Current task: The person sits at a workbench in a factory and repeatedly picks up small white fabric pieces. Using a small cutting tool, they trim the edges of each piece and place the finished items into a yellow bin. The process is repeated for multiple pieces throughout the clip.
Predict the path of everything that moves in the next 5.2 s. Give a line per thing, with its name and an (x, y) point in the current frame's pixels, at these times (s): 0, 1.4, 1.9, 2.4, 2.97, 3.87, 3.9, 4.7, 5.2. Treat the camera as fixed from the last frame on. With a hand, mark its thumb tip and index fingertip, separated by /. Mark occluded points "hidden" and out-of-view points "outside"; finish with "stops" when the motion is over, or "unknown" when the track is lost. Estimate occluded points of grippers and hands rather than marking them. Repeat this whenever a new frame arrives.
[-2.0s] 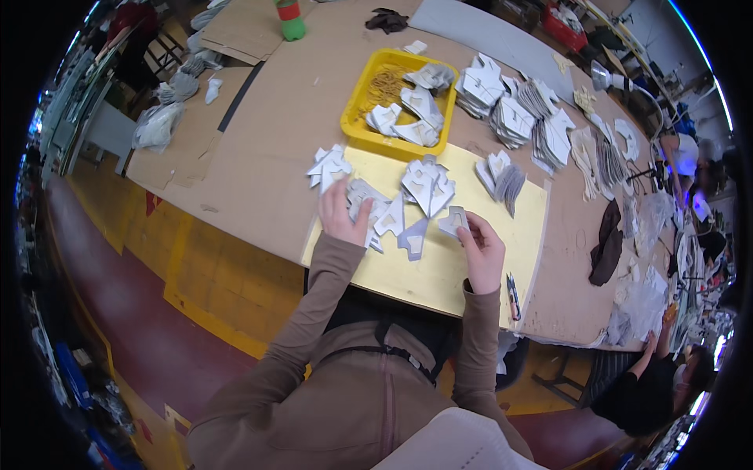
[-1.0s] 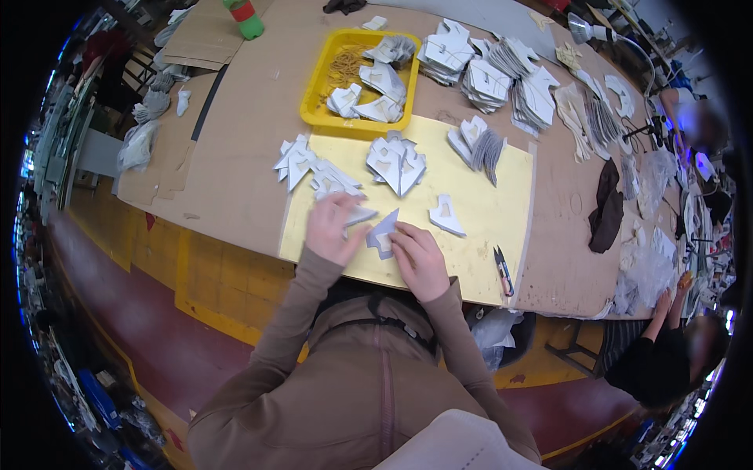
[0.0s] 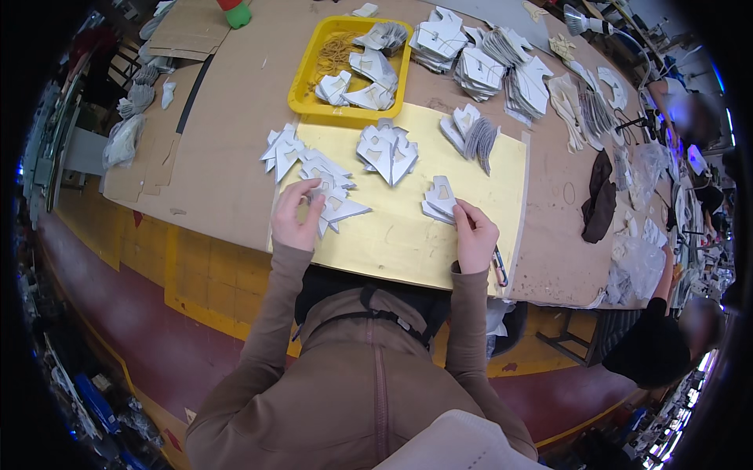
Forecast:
stack of gray-white fabric pieces: (337, 209) (385, 214) (372, 228) (361, 219) (372, 235) (395, 225) (397, 226) (426, 212) (437, 210)
bunch of white fabric cutouts: (387, 152) (387, 152) (387, 152) (387, 152) (387, 152) (387, 152) (387, 152) (402, 156) (304, 159)
left hand: (319, 199)/(317, 183) (369, 224)/(369, 200) (321, 182)/(306, 158) (350, 226)/(359, 205) (329, 210)/(340, 174) (380, 237)/(380, 204) (380, 237)/(381, 206) (396, 163)/(381, 138) (305, 165)/(296, 142)
right hand: (458, 208)/(457, 200) (387, 222)/(394, 199) (385, 238)/(374, 219) (367, 228)/(371, 198) (391, 244)/(380, 206) (387, 231)/(405, 199) (390, 234)/(409, 200) (429, 225)/(433, 194) (430, 220)/(447, 187)

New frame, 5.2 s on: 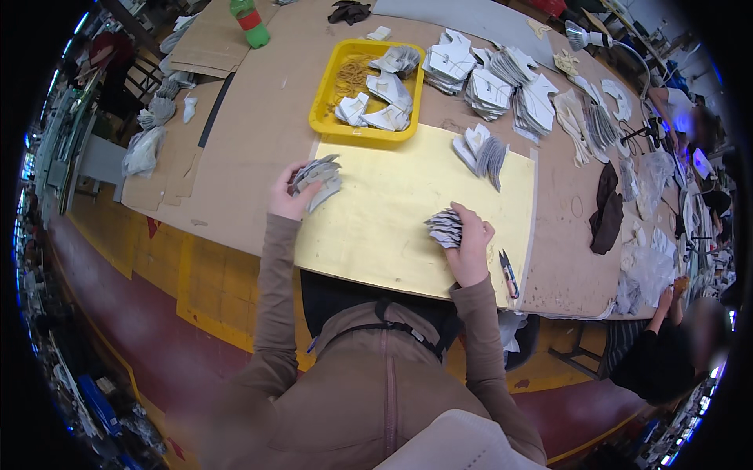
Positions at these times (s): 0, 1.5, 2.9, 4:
bunch of white fabric cutouts: (316, 179) (303, 179) (293, 192) (315, 227)
left hand: (318, 184)/(309, 162) (330, 200)/(299, 168) (279, 206)/(267, 198) (307, 234)/(303, 207)
right hand: (437, 238)/(453, 205) (459, 236)/(462, 206) (331, 182)/(335, 183) (317, 236)/(302, 208)

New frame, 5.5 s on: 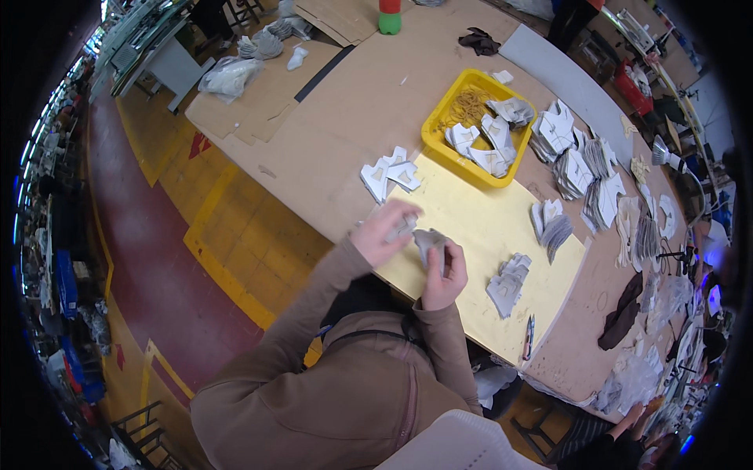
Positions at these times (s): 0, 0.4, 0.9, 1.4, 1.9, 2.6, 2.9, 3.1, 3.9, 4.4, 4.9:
bunch of white fabric cutouts: (400, 227) (390, 227) (390, 227) (390, 227) (390, 227) (390, 227) (390, 227) (390, 227) (396, 231) (428, 247) (420, 230)
left hand: (406, 237)/(415, 214) (354, 181)/(352, 166) (390, 170)/(404, 161) (397, 180)/(407, 176) (383, 162)/(389, 157) (441, 260)/(452, 244) (451, 275)/(460, 263) (445, 281)/(448, 261) (388, 237)/(388, 213) (418, 255)/(429, 235) (409, 222)/(422, 220)
right hand: (430, 249)/(440, 234) (448, 246)/(456, 232) (446, 245)/(453, 232) (441, 243)/(448, 231) (440, 244)/(446, 232) (449, 282)/(454, 276) (459, 285)/(476, 272) (434, 291)/(455, 266) (488, 295)/(518, 279) (430, 275)/(476, 250) (457, 262)/(468, 240)

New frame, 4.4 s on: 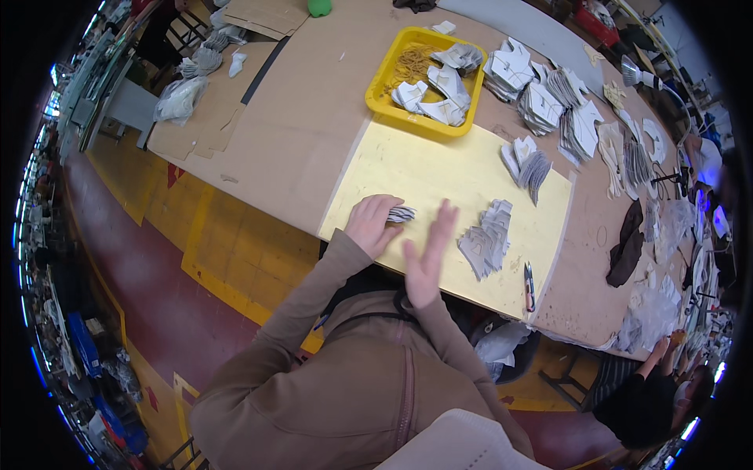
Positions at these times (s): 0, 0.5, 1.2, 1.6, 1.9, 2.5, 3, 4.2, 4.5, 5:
bunch of white fabric cutouts: (399, 214) (385, 198) (408, 212) (408, 213) (404, 214) (385, 191) (398, 199) (398, 200) (397, 199) (391, 195)
left hand: (393, 225)/(398, 202) (373, 193)/(387, 188) (388, 206)/(415, 201) (388, 206)/(415, 202) (384, 205)/(407, 209) (380, 197)/(386, 185) (391, 206)/(396, 186) (396, 208)/(396, 190) (396, 205)/(396, 189) (390, 201)/(388, 183)
right hand: (405, 242)/(449, 206) (429, 223)/(436, 197) (432, 226)/(433, 206) (427, 226)/(432, 202) (429, 227)/(427, 205) (519, 239)/(519, 216) (427, 91)/(425, 82) (461, 54)/(476, 59) (455, 62)/(478, 52) (456, 64)/(470, 55)

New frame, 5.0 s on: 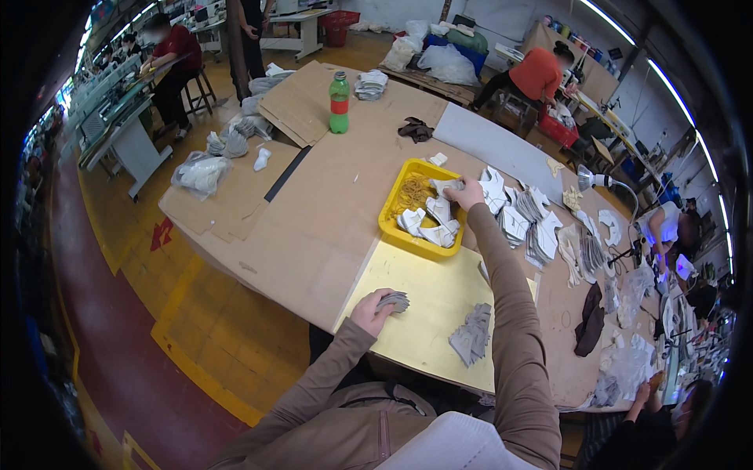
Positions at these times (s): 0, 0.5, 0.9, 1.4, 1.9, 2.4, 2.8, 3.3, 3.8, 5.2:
bunch of white fabric cutouts: (393, 302) (388, 297) (372, 286) (369, 282) (369, 278) (378, 279) (379, 289) (349, 272) (381, 294) (408, 217)
thin yellow rubber band: hidden hidden hidden hidden hidden (392, 233) (372, 285) (378, 274) (376, 288) hidden
left hand: (390, 307)/(389, 291) (382, 301)/(381, 286) (370, 291)/(372, 280) (367, 283)/(376, 279) (368, 282)/(377, 272) (375, 285)/(381, 276) (378, 292)/(378, 280) (350, 280)/(350, 273) (376, 296)/(379, 285) (428, 343)/(435, 313)
right hand: (445, 191)/(455, 182) (416, 198)/(416, 196) (421, 194)/(423, 194) (418, 203)/(417, 204) (398, 208)/(401, 204) (400, 226)/(384, 222) (381, 309)/(373, 275) (411, 246)/(407, 257) (378, 283)/(373, 272) (462, 352)/(490, 305)

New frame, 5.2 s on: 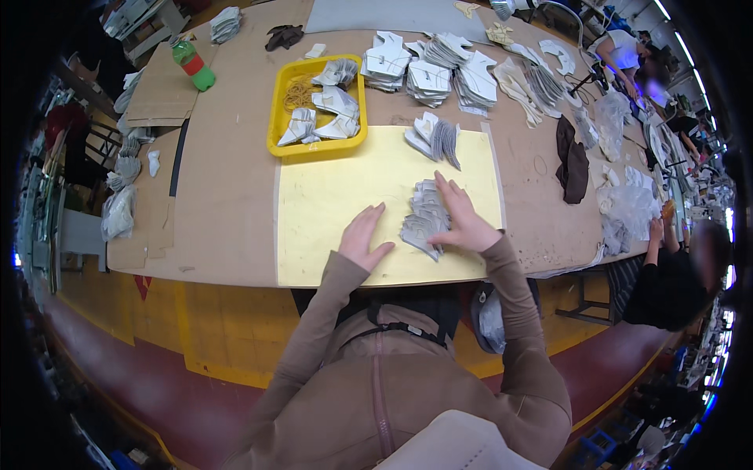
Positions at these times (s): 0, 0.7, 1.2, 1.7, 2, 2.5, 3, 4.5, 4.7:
stack of gray-white fabric pieces: (425, 219) (416, 243) (408, 244) (454, 196) (486, 154) (489, 167) stops
fanned white and gray fabric pieces: (433, 139) (433, 139) (433, 139) (433, 139) (433, 139) (433, 139) (376, 167) (384, 222) (388, 227)
left hand: (387, 244)/(378, 208) (420, 259)/(415, 206) (391, 248)/(403, 213) (389, 243)/(387, 209) (385, 245)/(393, 226) (388, 247)/(398, 231) (363, 228)/(351, 202) (400, 228)/(385, 205) (403, 237)/(390, 210)
right hand: (429, 239)/(437, 175) (413, 260)/(420, 219) (408, 256)/(407, 221) (441, 211)/(457, 174) (479, 170)/(490, 133) (470, 137)/(481, 108) (377, 210)/(351, 187) (406, 238)/(407, 232) (407, 241)/(408, 237)

